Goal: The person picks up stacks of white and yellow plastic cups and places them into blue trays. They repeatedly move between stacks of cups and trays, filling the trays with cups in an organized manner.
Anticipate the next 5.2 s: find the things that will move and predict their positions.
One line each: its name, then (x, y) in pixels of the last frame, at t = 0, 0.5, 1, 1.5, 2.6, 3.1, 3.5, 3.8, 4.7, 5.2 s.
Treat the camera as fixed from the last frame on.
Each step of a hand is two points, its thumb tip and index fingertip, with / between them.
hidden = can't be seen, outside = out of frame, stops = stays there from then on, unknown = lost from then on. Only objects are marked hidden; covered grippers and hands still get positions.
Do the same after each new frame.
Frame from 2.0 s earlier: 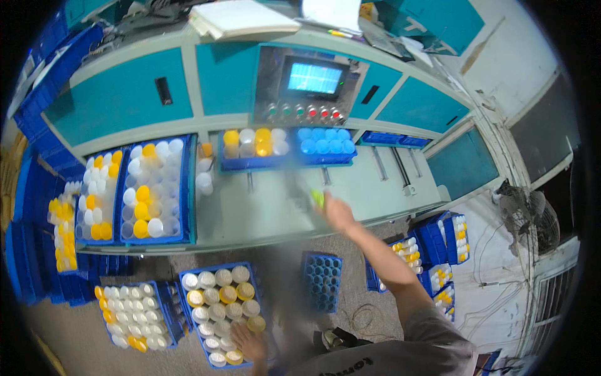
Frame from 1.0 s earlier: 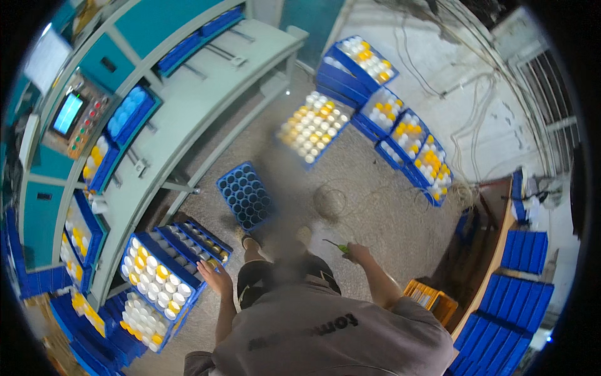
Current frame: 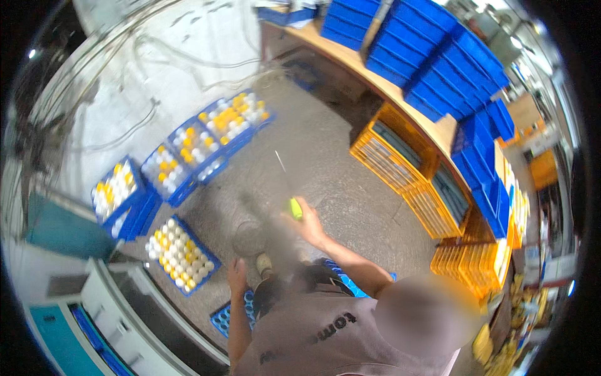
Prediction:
green air blow gun: (296, 208) (412, 145) (445, 59) outside hidden hidden hidden hidden hidden hidden
stack of white and yellow cups: hidden hidden hidden hidden hidden (512, 217) (505, 219) (513, 220) (510, 209) (508, 203)
left hand: (243, 262)/(237, 258) (312, 206)/(309, 214) (360, 127)/(353, 127) (376, 115)/(372, 111) (496, 203)/(495, 198) (491, 203)/(490, 193) (495, 202)/(496, 192) (515, 210)/(512, 207) (515, 199)/(513, 207) (512, 194)/(511, 201)
right hand: (284, 215)/(291, 200) (404, 141)/(404, 140) (439, 55)/(444, 55) (444, 2)/(452, 5) (499, 214)/(499, 214) (508, 228)/(510, 228) (503, 218)/(508, 216) (514, 214)/(513, 212) (511, 203)/(507, 202) (508, 196)/(504, 196)

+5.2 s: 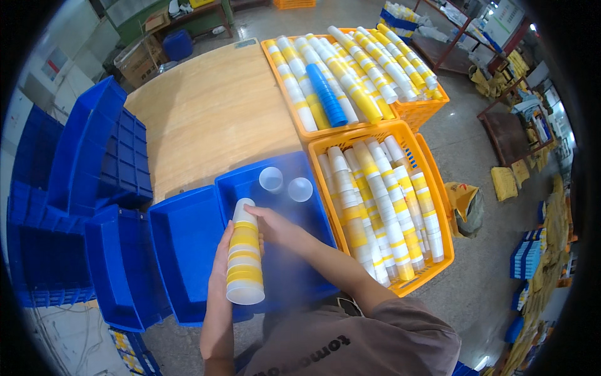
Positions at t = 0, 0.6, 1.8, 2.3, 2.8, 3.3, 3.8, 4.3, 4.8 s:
stack of white and yellow cups: (244, 254) (236, 262) (250, 271) (252, 266) (249, 262) (249, 256) hidden hidden hidden
long stack of white and yellow cups: (351, 209) (351, 209) (351, 209) (351, 209) (351, 209) (351, 209) (352, 214) (365, 219) (183, 282)
yellow plastic cup: hidden (240, 216) (233, 201) stops
left hand: (231, 221)/(255, 228) (222, 244)/(247, 246) (236, 266)/(255, 269) (236, 273)/(234, 263) (224, 275)/(226, 266) (234, 252)/(239, 243) (280, 275)/(282, 268) (288, 259)/(290, 247) (188, 189)/(220, 184)
right hand: (248, 208)/(240, 219) (245, 209)/(234, 215) (256, 233)/(249, 244) (271, 253)/(259, 249) (277, 235)/(257, 240) (363, 244)/(369, 238) (357, 275)/(373, 259) (376, 298)/(391, 273) outside/(271, 356)

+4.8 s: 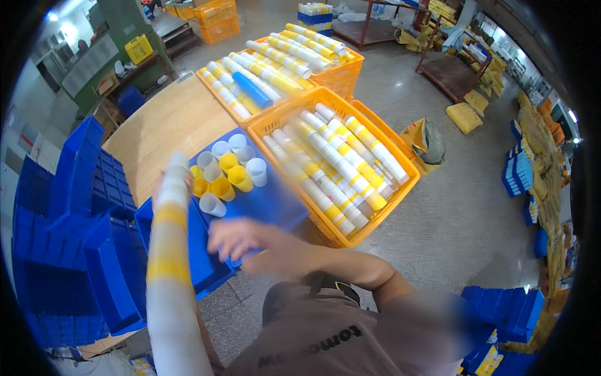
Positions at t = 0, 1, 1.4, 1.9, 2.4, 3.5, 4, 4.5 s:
long stack of white and yellow cups: (171, 263) (250, 280) (251, 290) (251, 298) (248, 295) (241, 311) (211, 320) (199, 330)
left hand: (158, 167)/(181, 161) (229, 217)/(252, 217) (231, 226)/(247, 232) (225, 239)/(246, 242) (235, 242)/(257, 245) (219, 257)/(244, 261) (184, 265)/(217, 261) (171, 285)/(195, 273)
right hand: (242, 266)/(219, 235) (253, 192)/(242, 210) (236, 204)/(231, 211) (235, 216)/(228, 228) (250, 217)/(246, 218) (231, 233)/(230, 237) (242, 244)/(241, 233) (239, 248)/(241, 246)

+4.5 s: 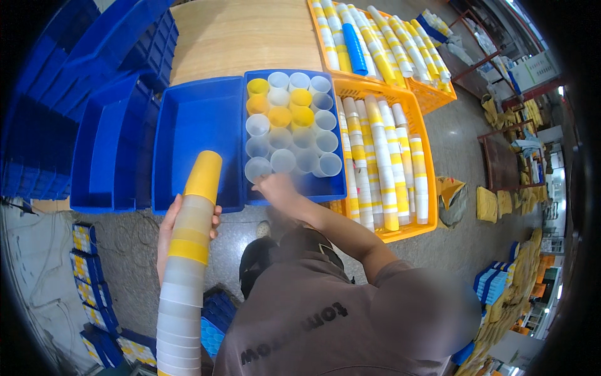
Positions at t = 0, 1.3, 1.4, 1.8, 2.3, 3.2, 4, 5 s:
long stack of white and yellow cups: (187, 268) (212, 278) (209, 279) (216, 274) (230, 284) (237, 309) (193, 208) (171, 169)
left hand: (174, 194)/(209, 194) (232, 219)/(253, 226) (230, 217)/(252, 222) (227, 205)/(253, 211) (221, 211)/(251, 209) (190, 259)/(231, 250) (155, 152)/(177, 149) (177, 115)/(198, 124)
right hand: (259, 186)/(261, 185) (266, 214)/(250, 199) (265, 197)/(252, 182) (266, 179)/(256, 168) (276, 157)/(269, 144) (262, 186)/(254, 152) (238, 181)/(241, 172) (215, 99)/(206, 107)

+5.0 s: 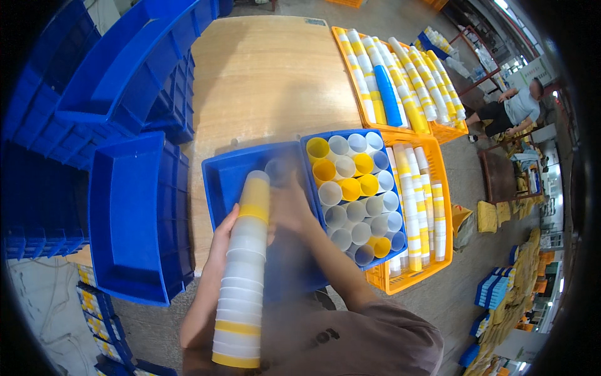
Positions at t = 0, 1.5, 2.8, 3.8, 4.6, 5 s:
long stack of white and yellow cups: (245, 270) (234, 271) (220, 277) (226, 270) (225, 285) (239, 295)
left hand: (239, 205)/(264, 213) (232, 242)/(252, 247) (217, 275)/(234, 273) (226, 270)/(228, 264) (221, 286)/(230, 283) (248, 308)/(243, 285)
right hand: (276, 177)/(259, 181) (276, 194)/(261, 196) (237, 226)/(222, 236) (253, 212)/(243, 217) (248, 220)/(239, 220) (241, 258)/(240, 258)

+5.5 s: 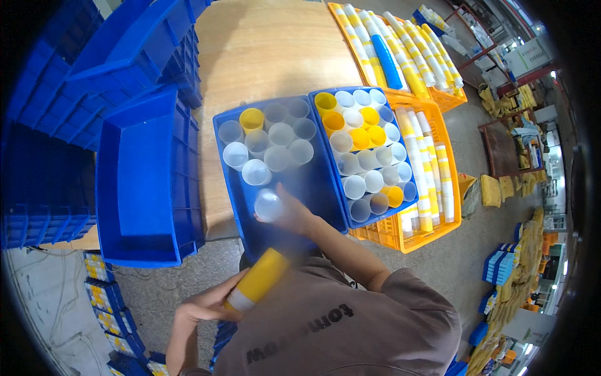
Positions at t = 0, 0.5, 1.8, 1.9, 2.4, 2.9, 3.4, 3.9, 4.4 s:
long stack of white and yellow cups: (256, 280) (266, 220) (280, 229) (288, 221) (238, 228) (289, 228) hidden hidden hidden
yellow plastic cup: (269, 266) (278, 210) (318, 176) stops
yellow plastic cup: hidden hidden hidden hidden (237, 258) (286, 250) (248, 205) stops
left hand: (248, 319)/(251, 269) (245, 221)/(251, 209) (255, 250)/(255, 250) (261, 251)/(260, 254) (218, 254)/(212, 264) (258, 270)/(256, 279) (237, 199)/(231, 204) (248, 291)/(246, 297) (295, 294)/(293, 298)
right hand: (278, 183)/(262, 196) (273, 173)/(271, 163) (305, 194)/(274, 204) (294, 187)/(272, 202) (306, 176)/(283, 184) (304, 165)/(289, 165) (281, 193)/(267, 190) (394, 202)/(378, 196) (416, 217)/(426, 214)

